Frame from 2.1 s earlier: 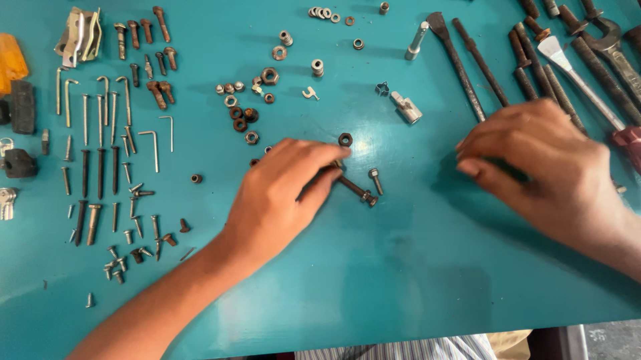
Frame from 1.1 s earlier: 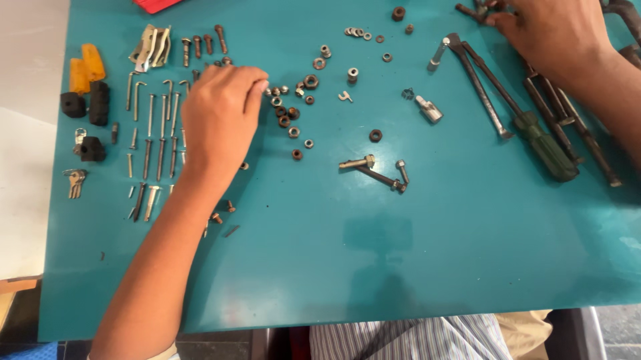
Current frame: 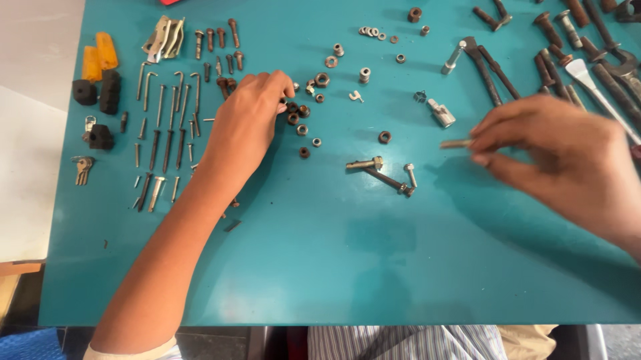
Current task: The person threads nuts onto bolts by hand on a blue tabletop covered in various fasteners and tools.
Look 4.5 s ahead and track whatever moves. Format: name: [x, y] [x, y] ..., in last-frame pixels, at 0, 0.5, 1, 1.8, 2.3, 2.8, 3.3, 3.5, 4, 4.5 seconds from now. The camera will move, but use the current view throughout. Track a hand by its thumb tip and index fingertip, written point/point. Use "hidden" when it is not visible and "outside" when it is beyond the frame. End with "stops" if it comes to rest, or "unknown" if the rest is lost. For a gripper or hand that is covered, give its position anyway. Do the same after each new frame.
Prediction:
brass-tinted hex bolt: [463, 144] [443, 184] [434, 192] [429, 185] [429, 188] stops
silver hex nut: [283, 101] [390, 178] [406, 208] [408, 190] [403, 197] [406, 200] [404, 198] [404, 196] [406, 200] hidden
left hand: [272, 105]/[283, 95] [390, 192]/[407, 163] [403, 205]/[415, 187] [405, 191]/[414, 173] [406, 195]/[413, 179] [409, 199]/[416, 184] [409, 196]/[417, 179] stops
right hand: [489, 161]/[482, 145] [469, 191]/[464, 175] [460, 208]/[453, 187] [447, 200]/[439, 178] [445, 208]/[438, 173] [445, 220]/[442, 187] [444, 215]/[445, 184] [441, 217]/[440, 174] [440, 221]/[442, 179] [442, 215]/[451, 187]

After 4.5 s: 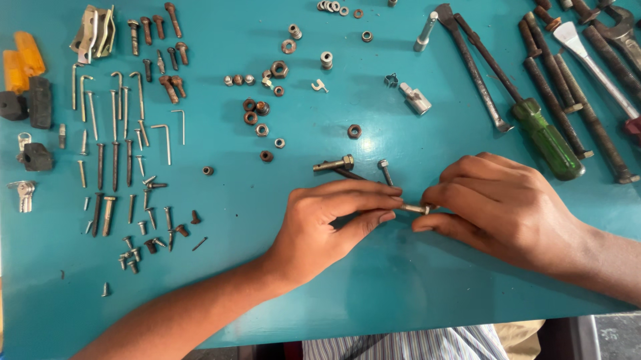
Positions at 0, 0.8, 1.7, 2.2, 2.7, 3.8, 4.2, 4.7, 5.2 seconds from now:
right hand: [425, 231]/[432, 199] [423, 228]/[423, 185] [426, 222]/[427, 195] [421, 231]/[416, 188] [421, 231]/[422, 198] [422, 222]/[420, 188] [416, 232]/[416, 189] stops

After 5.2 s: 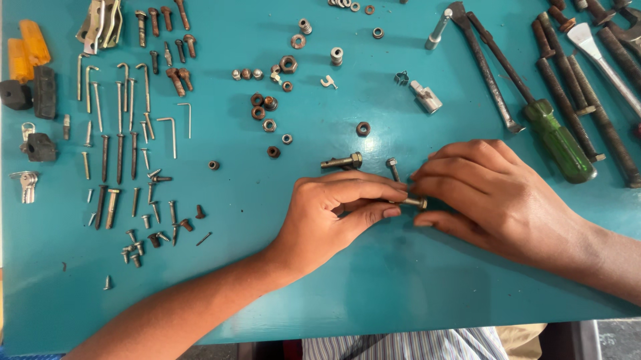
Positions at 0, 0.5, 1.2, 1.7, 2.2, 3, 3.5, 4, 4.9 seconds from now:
right hand: [424, 228]/[421, 186] [424, 230]/[422, 188] [427, 225]/[426, 191] [427, 229]/[426, 195] [427, 227]/[424, 195] [426, 231]/[423, 189] [423, 241]/[420, 193] [423, 240]/[419, 189] [420, 232]/[421, 199]

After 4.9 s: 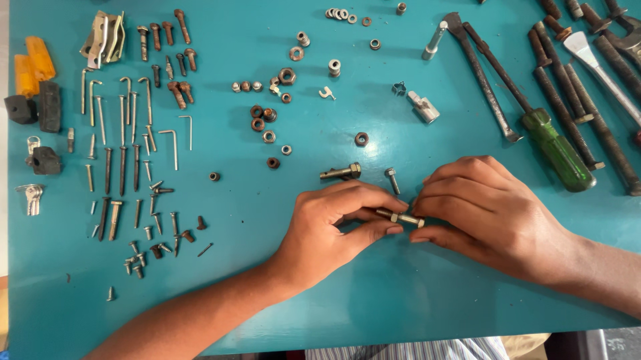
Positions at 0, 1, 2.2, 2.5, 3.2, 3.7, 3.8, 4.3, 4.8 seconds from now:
brass-tinted hex bolt: [401, 217] [399, 214] [398, 214] [395, 213] [399, 194] [400, 195] [402, 191] [407, 179] [394, 171]
silver hex nut: [395, 217] [394, 214] [395, 214] [394, 213] hidden hidden hidden hidden [395, 173]
left hand: [391, 227]/[398, 204] [391, 222]/[399, 198] [391, 224]/[400, 199] [391, 224]/[398, 199] [384, 207]/[392, 185] [389, 204]/[396, 186] [393, 202]/[398, 184] [400, 189]/[407, 170] [392, 182]/[399, 164]
right hand: [419, 243]/[419, 210] [424, 236]/[418, 200] [421, 237]/[417, 197] [420, 238]/[416, 195] [421, 221]/[418, 194] [416, 213]/[418, 182] [417, 209]/[418, 180] [424, 194]/[427, 165] [420, 188]/[421, 154]

